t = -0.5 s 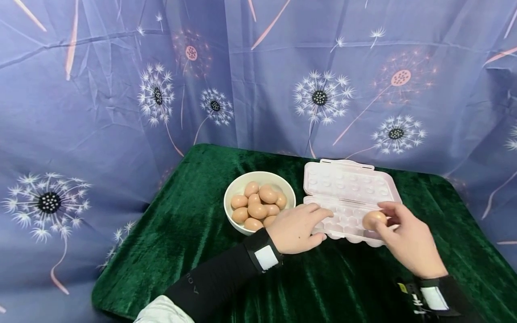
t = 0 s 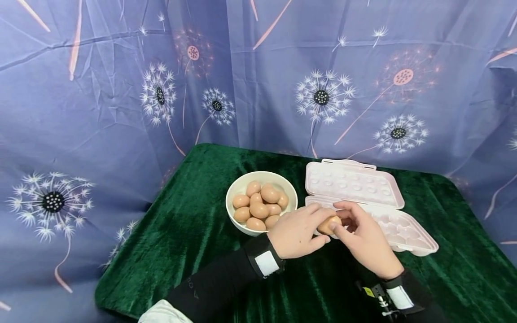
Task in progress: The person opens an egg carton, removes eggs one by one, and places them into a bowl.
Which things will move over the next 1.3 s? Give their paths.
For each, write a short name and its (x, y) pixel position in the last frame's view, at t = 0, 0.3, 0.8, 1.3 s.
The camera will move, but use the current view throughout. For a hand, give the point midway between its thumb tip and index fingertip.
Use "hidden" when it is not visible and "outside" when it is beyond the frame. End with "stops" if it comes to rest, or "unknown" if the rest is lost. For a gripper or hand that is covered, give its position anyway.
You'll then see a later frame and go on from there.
brown egg: (329, 225) (324, 226) (298, 214) hidden
left hand: (334, 228) (330, 227) (303, 212) (257, 194)
right hand: (334, 214) (328, 215) (337, 213) (359, 220)

